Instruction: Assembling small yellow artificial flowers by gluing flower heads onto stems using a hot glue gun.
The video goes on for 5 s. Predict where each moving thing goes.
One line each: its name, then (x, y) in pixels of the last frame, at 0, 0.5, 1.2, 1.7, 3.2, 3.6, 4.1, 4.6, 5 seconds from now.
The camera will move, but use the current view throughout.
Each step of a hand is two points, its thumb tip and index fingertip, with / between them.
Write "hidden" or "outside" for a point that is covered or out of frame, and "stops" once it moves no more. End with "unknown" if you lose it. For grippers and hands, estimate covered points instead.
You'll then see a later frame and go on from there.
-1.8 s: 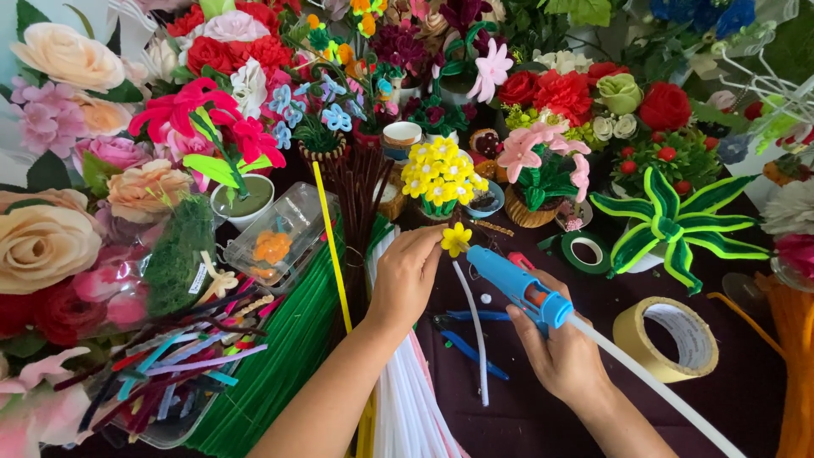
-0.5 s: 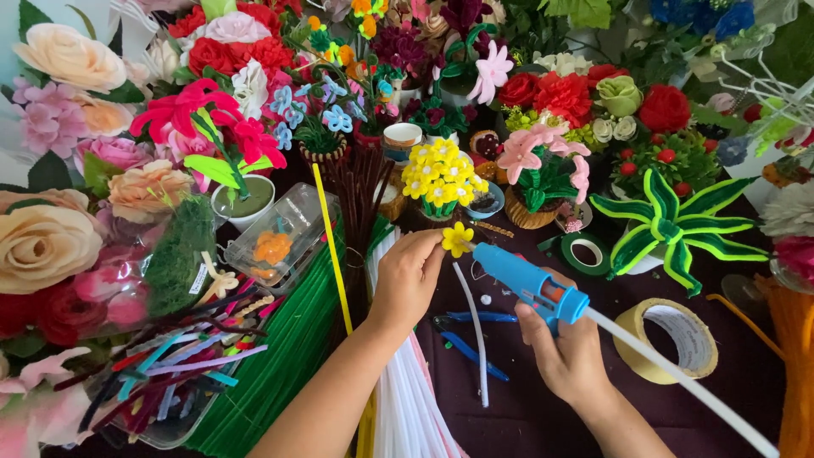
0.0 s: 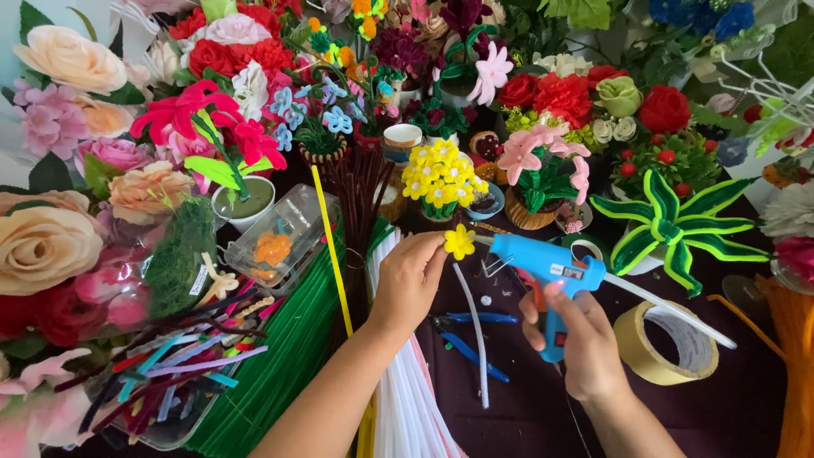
blue hot glue gun: (549, 270) (550, 270) (562, 275) (560, 278) (633, 253) (803, 285) (695, 330) (688, 332) (688, 332)
small yellow flower with green stem: (459, 242) (462, 244) (472, 249) (472, 248) (487, 267) (467, 242) (455, 233) (463, 238) (467, 241)
small white bead: (486, 300) (486, 300) (486, 300) (486, 300) (486, 300) (486, 300) (486, 300) (486, 300) (488, 280)
left hand: (443, 250)/(448, 236) (452, 254)/(453, 243) (464, 259)/(469, 255) (462, 259)/(463, 262) (480, 280)/(490, 277) (460, 254)/(470, 254) (452, 247)/(459, 240) (456, 247)/(463, 250) (453, 248)/(459, 254)
right hand: (550, 282)/(518, 278) (553, 283)/(514, 280) (556, 294)/(543, 314) (553, 297)/(547, 319) (644, 270)/(599, 257) outside/(769, 319) (690, 329)/(733, 393) (519, 310)/(520, 299) (489, 298)/(488, 294)

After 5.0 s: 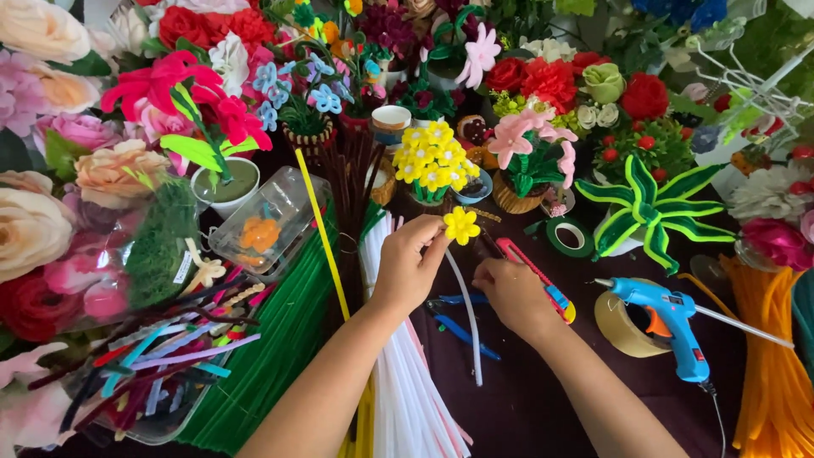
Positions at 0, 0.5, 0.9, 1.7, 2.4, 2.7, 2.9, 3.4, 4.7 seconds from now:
small white bead: (483, 264) (490, 233) (473, 236) (468, 237) (471, 237) (472, 236) (471, 236) (468, 235) (471, 242)
left hand: (447, 233)/(453, 239) (452, 239)/(460, 240) (454, 238)/(463, 241) (454, 238)/(465, 239) (454, 237)/(467, 239) (456, 239)/(466, 238) (453, 236)/(465, 239) (450, 236)/(460, 241) (473, 248)/(473, 224)
right hand: (477, 281)/(475, 278) (496, 225)/(493, 222) (489, 227)/(483, 225) (481, 235)/(478, 236) (481, 237)/(482, 235) (493, 222)/(489, 221) (479, 235)/(477, 235) (513, 227)/(503, 219) (487, 233)/(478, 234)

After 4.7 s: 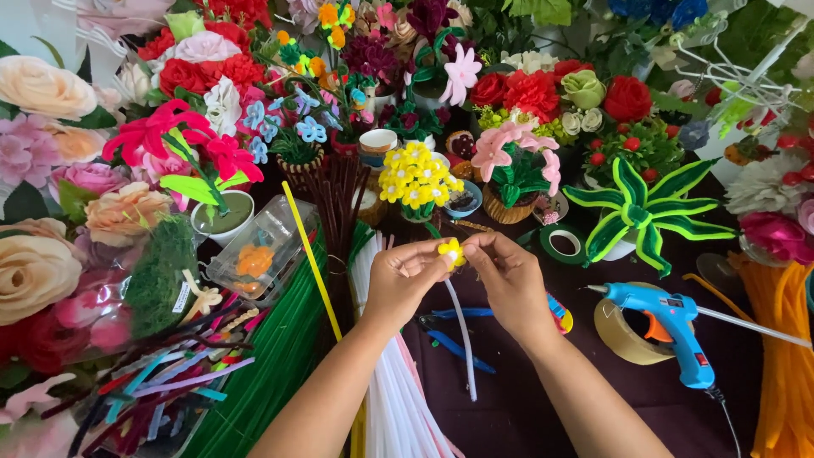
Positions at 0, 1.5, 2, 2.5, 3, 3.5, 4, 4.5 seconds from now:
small yellow flower with green stem: (450, 252) (437, 248) (448, 248) (455, 256) (459, 269) (463, 280) (461, 283) (454, 270)
left hand: (454, 261)/(453, 238) (440, 250)/(436, 235) (423, 242)/(443, 236) (443, 259)/(444, 271) (449, 273)/(443, 289) (453, 273)/(437, 287) (450, 286)/(443, 298) (445, 268)/(443, 284)
right hand: (467, 245)/(459, 247) (454, 256)/(448, 258) (465, 255)/(459, 260) (438, 286)/(458, 226) (453, 275)/(453, 265) (455, 291)/(446, 283) (455, 300)/(441, 276) (463, 299)/(460, 238)

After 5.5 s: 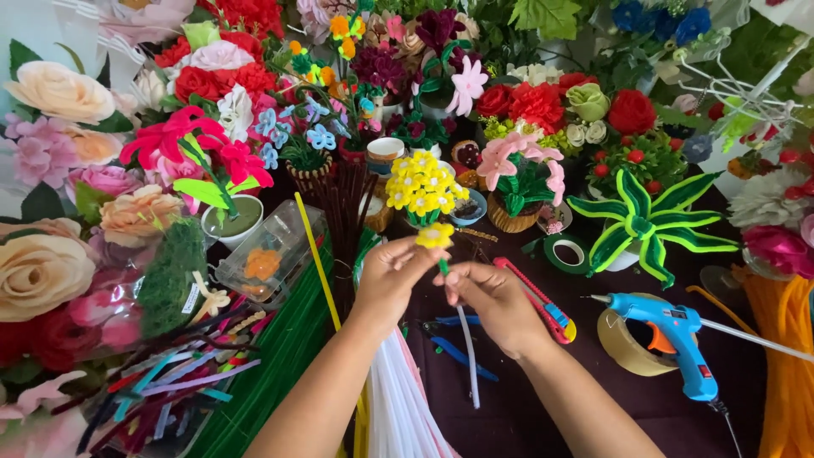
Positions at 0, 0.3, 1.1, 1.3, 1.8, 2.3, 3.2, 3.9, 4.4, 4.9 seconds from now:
small yellow flower with green stem: (435, 237) (407, 222) (496, 216) (536, 204) (548, 204) (547, 214) (470, 234) (496, 221) (482, 231) (461, 229)
small white bead: (434, 234) (460, 225) (524, 204) (540, 199) (552, 199) (551, 212) (471, 236) (497, 220) (483, 232) (461, 229)
left hand: (442, 247)/(446, 240) (417, 232)/(421, 225) (419, 256)/(414, 240) (440, 249)/(393, 218) (440, 234)/(387, 202) (425, 248)/(404, 206) (439, 250)/(413, 201) (437, 230)/(410, 196) (439, 217)/(422, 197) (438, 218)/(425, 201)
right hand: (445, 276)/(436, 289) (450, 270)/(432, 262) (473, 257)/(466, 250) (494, 241)/(493, 230) (502, 237)/(503, 228) (498, 237)/(503, 236) (455, 234)/(463, 233) (464, 236)/(460, 233) (458, 230)/(456, 226) (447, 229)/(451, 231)

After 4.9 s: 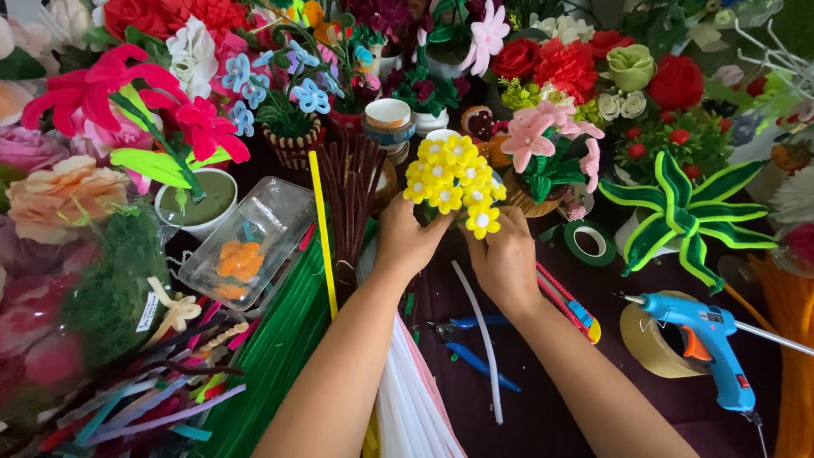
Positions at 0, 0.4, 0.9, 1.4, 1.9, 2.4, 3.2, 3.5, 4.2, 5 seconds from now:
small yellow flower with green stem: (482, 220) (473, 222) (472, 223) (471, 224) (470, 223) (467, 220) (464, 218) (465, 218) (519, 221) (514, 179)
small white bead: (482, 220) (473, 222) (472, 223) (471, 225) (470, 223) (467, 220) (464, 218) (465, 218) (521, 221) (517, 173)
small pot of yellow flowers: (449, 177) (448, 180) (450, 181) (450, 183) (450, 183) (448, 183) (448, 182) (448, 182) (445, 189) (478, 185)
left hand: (455, 206)/(437, 183) (454, 207)/(438, 185) (454, 207)/(434, 184) (454, 208)/(434, 187) (455, 206)/(431, 187) (449, 209)/(429, 189) (449, 208)/(428, 192) (449, 208)/(427, 187) (451, 216)/(430, 196) (500, 210)/(503, 200)
right hand: (466, 220)/(470, 223) (464, 225)/(470, 229) (468, 225)/(471, 230) (470, 228)/(475, 233) (471, 223)/(474, 230) (466, 224)/(466, 229) (459, 223)/(463, 226) (462, 223)/(467, 230) (483, 226)/(476, 224) (487, 222)/(482, 224)

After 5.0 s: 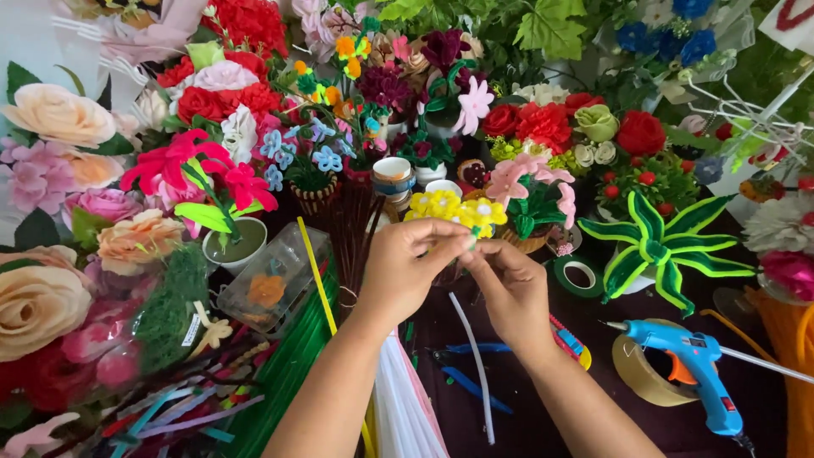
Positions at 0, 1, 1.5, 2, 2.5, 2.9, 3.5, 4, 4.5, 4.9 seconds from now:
small yellow flower with green stem: (481, 215) (458, 207) (540, 201) (522, 258) (479, 251) (478, 253) (477, 250) (477, 245) (474, 246) (469, 251)
small white bead: (483, 210) hidden hidden (525, 257) (479, 251) (478, 253) (477, 250) (477, 245) (474, 246) (469, 251)
left hand: (469, 239)/(473, 232) (461, 221)/(464, 219) (455, 236)/(457, 226) (447, 290)/(406, 235) (456, 266)/(431, 223) (449, 273)/(426, 229) stops
right hand: (463, 250)/(460, 252) (465, 257)/(460, 257) (495, 248)/(503, 248) (476, 267)/(476, 265) (457, 259)/(477, 263) (451, 256)/(469, 261) (459, 254)/(472, 267) stops

